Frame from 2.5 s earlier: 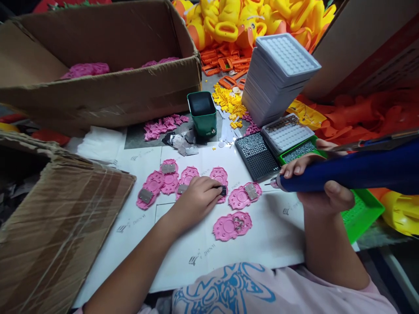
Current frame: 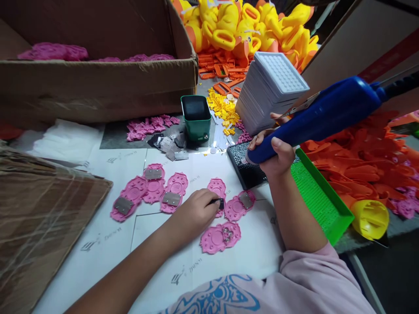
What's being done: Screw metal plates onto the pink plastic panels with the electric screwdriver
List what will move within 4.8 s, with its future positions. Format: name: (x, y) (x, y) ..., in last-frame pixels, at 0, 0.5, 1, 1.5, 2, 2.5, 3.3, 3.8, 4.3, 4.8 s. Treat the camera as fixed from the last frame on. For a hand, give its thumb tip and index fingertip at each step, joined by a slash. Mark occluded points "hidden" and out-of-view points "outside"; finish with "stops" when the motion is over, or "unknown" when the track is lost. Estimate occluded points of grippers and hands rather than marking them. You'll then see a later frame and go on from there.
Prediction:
blue electric screwdriver: (316, 120) (312, 118) (302, 148) (257, 174) (252, 173) (254, 175) (256, 174) (254, 180) (257, 185) (343, 117)
dark shiny metal plate: (219, 203) (220, 202) (217, 199) (217, 199) (218, 199) (218, 199) (218, 199) (218, 199) (217, 199) (214, 195)
left hand: (217, 206)/(220, 209) (217, 205)/(221, 207) (215, 202)/(217, 205) (216, 202)/(214, 207) (215, 201)/(214, 207) (216, 202)/(214, 207) (216, 202)/(214, 207) (217, 203)/(215, 209) (216, 204)/(217, 207) (214, 204)/(223, 194)
right hand: (272, 139)/(272, 124) (267, 141)/(267, 130) (285, 158)/(277, 127) (247, 198)/(230, 184) (245, 195)/(228, 183) (248, 197)/(232, 176) (249, 198)/(230, 187) (243, 203)/(226, 185) (236, 210)/(225, 169) (287, 146)/(286, 125)

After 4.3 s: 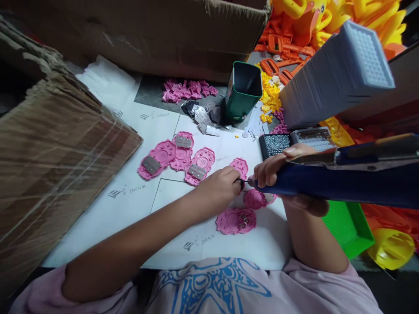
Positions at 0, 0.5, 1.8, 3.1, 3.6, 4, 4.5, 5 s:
blue electric screwdriver: (340, 181) outside outside (362, 198) (357, 197) (354, 199) (362, 214) (371, 218)
pink plastic panel: (238, 174) (244, 173) (255, 198) stops
dark shiny metal plate: (240, 183) (239, 179) (247, 198) (246, 195) stops
left hand: (239, 188)/(237, 191) (238, 187)/(248, 180) (245, 204)/(259, 191) (247, 209)/(250, 188) (247, 210)/(250, 187) (247, 209)/(250, 188) (251, 198)/(251, 195) (249, 197)/(250, 199)
right hand: (294, 202)/(288, 154) (375, 145)/(376, 120) (345, 137)/(337, 131) (342, 213)/(322, 187) (342, 212)/(320, 188) (340, 215)/(322, 189) (359, 239)/(363, 190) (362, 241)/(357, 179)

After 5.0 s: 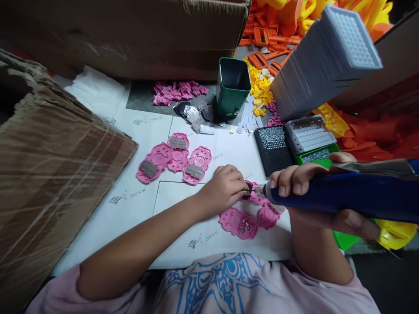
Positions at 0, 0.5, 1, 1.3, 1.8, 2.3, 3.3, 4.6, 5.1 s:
blue electric screwdriver: (357, 195) (359, 194) (341, 182) (338, 182) (338, 184) (335, 187) (417, 128) (384, 114) (359, 173)
pink plastic panel: (254, 193) (252, 193) (254, 194) (254, 194) (254, 194) (254, 193) (252, 191) (245, 190) (244, 192)
left hand: (248, 191)/(249, 193) (251, 200)/(251, 176) (249, 203)/(247, 184) (249, 203)/(247, 184) (249, 203)/(247, 185) (250, 202)/(247, 185) (238, 190)/(253, 186) (245, 189)/(248, 176) (245, 189)/(247, 179)
right hand: (350, 219)/(342, 160) (353, 215)/(344, 162) (333, 198)/(314, 176) (329, 201)/(308, 175) (332, 201)/(309, 180) (314, 203)/(292, 181) (377, 131)/(397, 97) (339, 121)/(342, 106) (369, 189)/(365, 140)

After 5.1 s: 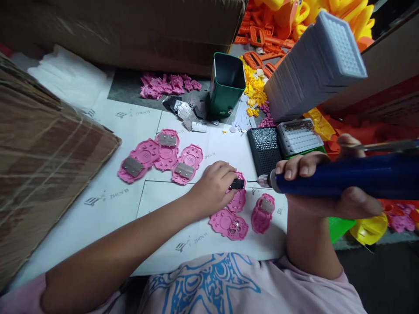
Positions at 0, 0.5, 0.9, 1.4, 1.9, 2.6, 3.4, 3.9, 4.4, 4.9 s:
blue electric screwdriver: (350, 176) (329, 179) (329, 177) (324, 177) (324, 176) (362, 123) (362, 126) (322, 176) (316, 176) (320, 182)
right hand: (360, 193)/(358, 144) (320, 193)/(319, 152) (318, 189)/(326, 161) (306, 190)/(286, 174) (301, 189)/(291, 171) (335, 123)/(333, 109) (360, 124)/(359, 99) (311, 190)/(317, 156) (300, 186)/(299, 155) (279, 200)/(264, 181)

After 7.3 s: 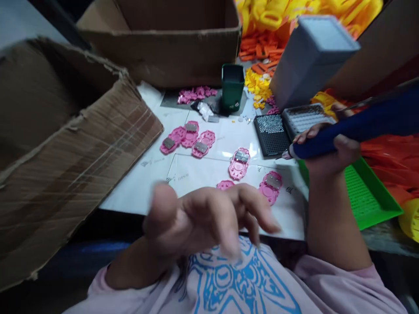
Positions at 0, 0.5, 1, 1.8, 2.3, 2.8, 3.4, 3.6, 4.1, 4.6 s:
blue electric screwdriver: (360, 128) (385, 115) (391, 112) (395, 109) (391, 110) (418, 97) (414, 97) (408, 100) (381, 108) (372, 112)
pink plastic panel: (239, 164) (237, 159) (216, 142) stops
dark shiny metal plate: (242, 156) (239, 154) (219, 135) stops
pink plastic panel: (229, 187) (229, 187) (229, 187) (229, 187) (237, 194) (240, 169) (244, 164) stops
grey metal plate: hidden hidden hidden hidden (237, 195) (248, 169) (248, 168) (248, 168) (251, 167) (244, 169)
left hand: (256, 241)/(258, 227) (240, 168)/(240, 166) (212, 133)/(216, 131) (217, 120)/(222, 117) (239, 194)/(240, 196) (247, 171)/(247, 171) (244, 171)/(251, 170) (245, 172)/(251, 170) (251, 171)/(250, 167) (239, 170)/(246, 170)
right hand: (334, 134)/(336, 113) (329, 134)/(331, 118) (331, 133)/(336, 118) (340, 128)/(346, 106) (339, 124)/(348, 107) (336, 124)/(342, 109) (342, 122)/(343, 102) (344, 121)/(347, 103) (343, 121)/(345, 97) (341, 121)/(346, 99)

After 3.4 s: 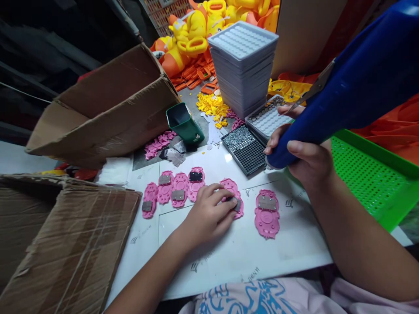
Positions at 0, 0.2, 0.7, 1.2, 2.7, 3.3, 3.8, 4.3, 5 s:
blue electric screwdriver: (347, 89) (342, 95) (317, 116) (312, 121) (320, 97) (278, 58) (269, 56) (244, 102) (230, 130)
pink plastic panel: (231, 198) (231, 198) (233, 200) (231, 199) (232, 199) (233, 179) (230, 177) (227, 175) (227, 175)
grey metal plate: (234, 204) (234, 204) (237, 201) (231, 206) (233, 204) (236, 184) (233, 182) (230, 179) (229, 180)
left hand: (231, 209)/(238, 204) (232, 210)/(238, 204) (239, 205)/(237, 201) (226, 210)/(233, 207) (232, 209)/(237, 209) (236, 188)/(240, 189) (232, 186)/(238, 186) (230, 183)/(235, 184) (230, 183)/(234, 184)
right hand: (286, 145)/(282, 112) (287, 142)/(285, 112) (284, 146)/(280, 109) (284, 145)/(282, 109) (281, 120)/(284, 89) (239, 104)/(246, 108) (234, 107)/(242, 96) (237, 116)/(229, 88) (233, 144)/(220, 116)

